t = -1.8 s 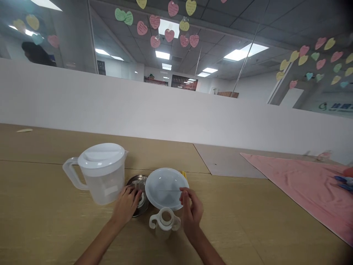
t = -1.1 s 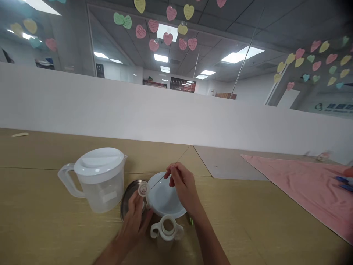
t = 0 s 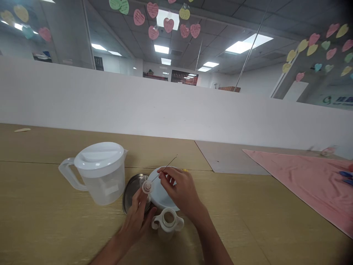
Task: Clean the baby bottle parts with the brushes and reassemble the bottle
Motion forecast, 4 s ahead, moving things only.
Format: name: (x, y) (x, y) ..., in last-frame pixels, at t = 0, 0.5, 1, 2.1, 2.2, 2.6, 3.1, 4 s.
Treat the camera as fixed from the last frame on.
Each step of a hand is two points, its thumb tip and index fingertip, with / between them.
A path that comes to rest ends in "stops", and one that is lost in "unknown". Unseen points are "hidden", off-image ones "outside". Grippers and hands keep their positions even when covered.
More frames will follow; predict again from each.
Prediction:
thin wire straw brush: (163, 170) (164, 170) (162, 174) (157, 173) (157, 173) (157, 174) (152, 177) (156, 178)
left hand: (150, 206)/(148, 188) (151, 206)/(149, 187) (151, 207)/(148, 189) (152, 208)/(149, 191) (152, 208)/(149, 191) (151, 208)/(150, 191) (151, 208)/(149, 192) (150, 207)/(151, 195)
right hand: (162, 174)/(157, 177) (163, 175)/(157, 177) (162, 177)/(157, 182) (157, 179)/(156, 187) (156, 179)/(156, 187) (156, 180)/(157, 188) (153, 182)/(152, 190) (151, 181)/(148, 186)

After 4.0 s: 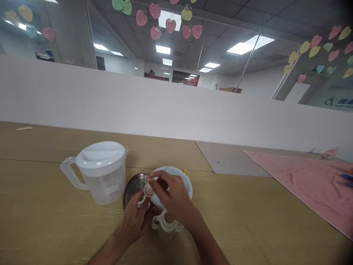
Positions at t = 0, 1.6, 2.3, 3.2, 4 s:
thin wire straw brush: (157, 178) hidden hidden (180, 175) (180, 185)
clear bottle nipple with straw: (148, 190) hidden (145, 196) stops
right hand: (152, 181)/(149, 185) (147, 191)/(144, 202) (151, 187)/(151, 201) (185, 165)/(185, 171) (142, 210)/(137, 187)

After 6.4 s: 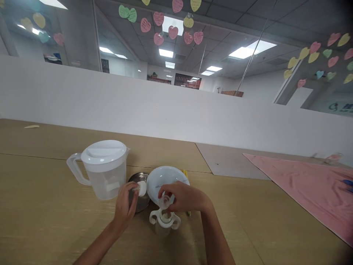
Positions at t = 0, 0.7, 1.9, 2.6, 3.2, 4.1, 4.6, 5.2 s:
white screw collar ring: (141, 188) (151, 201) (164, 210) (165, 216) (164, 217) stops
left hand: (136, 192)/(137, 187) (141, 202)/(145, 200) (162, 225)/(162, 202) (162, 225)/(162, 203) (161, 224)/(162, 205) (161, 224)/(161, 205) (162, 225)/(161, 204) (160, 223)/(162, 203)
right hand: (167, 214)/(160, 201) (148, 214)/(142, 195) (164, 207)/(163, 203) (163, 207)/(170, 207) (161, 200)/(161, 197) (163, 206)/(159, 198) (162, 203)/(164, 197) (162, 201)/(159, 197)

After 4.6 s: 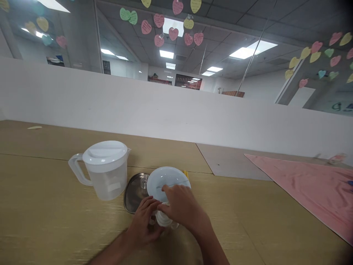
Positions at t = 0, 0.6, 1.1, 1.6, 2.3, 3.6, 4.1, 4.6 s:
clear bottle cap: (143, 181) (143, 181) (143, 181) (143, 181) hidden (140, 201) (163, 200) (162, 206)
left hand: (163, 226)/(162, 205) (161, 224)/(162, 204) (159, 223)/(160, 202) (162, 225)/(156, 197) unknown
right hand: (162, 203)/(165, 197) (162, 201)/(160, 197) (160, 216)/(158, 200) (158, 202)/(158, 198) (154, 214)/(159, 197) (146, 212)/(132, 198) (163, 216)/(158, 196) (157, 222)/(161, 204)

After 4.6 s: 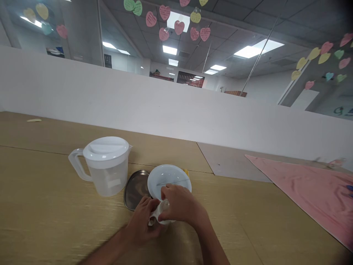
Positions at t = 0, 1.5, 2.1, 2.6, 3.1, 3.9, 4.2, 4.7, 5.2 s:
clear bottle nipple with straw: hidden hidden hidden hidden (165, 208) (163, 213) (167, 203) (176, 184) (182, 178)
white screw collar ring: (162, 215) hidden (162, 222) (163, 218) (163, 215) (161, 220) (164, 215) (172, 190) (179, 182)
clear bottle cap: (164, 206) hidden hidden (167, 184) stops
right hand: (159, 221)/(162, 203) (155, 210)/(156, 205) (157, 209)/(159, 205) (165, 190)/(165, 179) (165, 187)/(166, 188) (167, 224)/(159, 217) (165, 206)/(168, 205) (180, 180)/(176, 177) (180, 174)/(179, 173)

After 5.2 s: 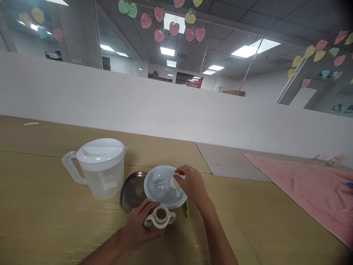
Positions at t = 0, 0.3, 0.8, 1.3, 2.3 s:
clear bottle nipple with straw: (178, 179) (168, 187) (167, 188) (184, 175) hidden
white screw collar ring: (175, 183) (166, 191) (164, 191) (166, 188) (171, 198)
left hand: (162, 232)/(160, 206) (145, 218)/(153, 201) (150, 214)/(158, 201) (160, 193)/(165, 195) (182, 202)/(181, 191)
right hand: (176, 175)/(175, 174) (170, 180)/(172, 184) (170, 180)/(172, 187) (190, 167)/(190, 174) (174, 179)/(166, 188)

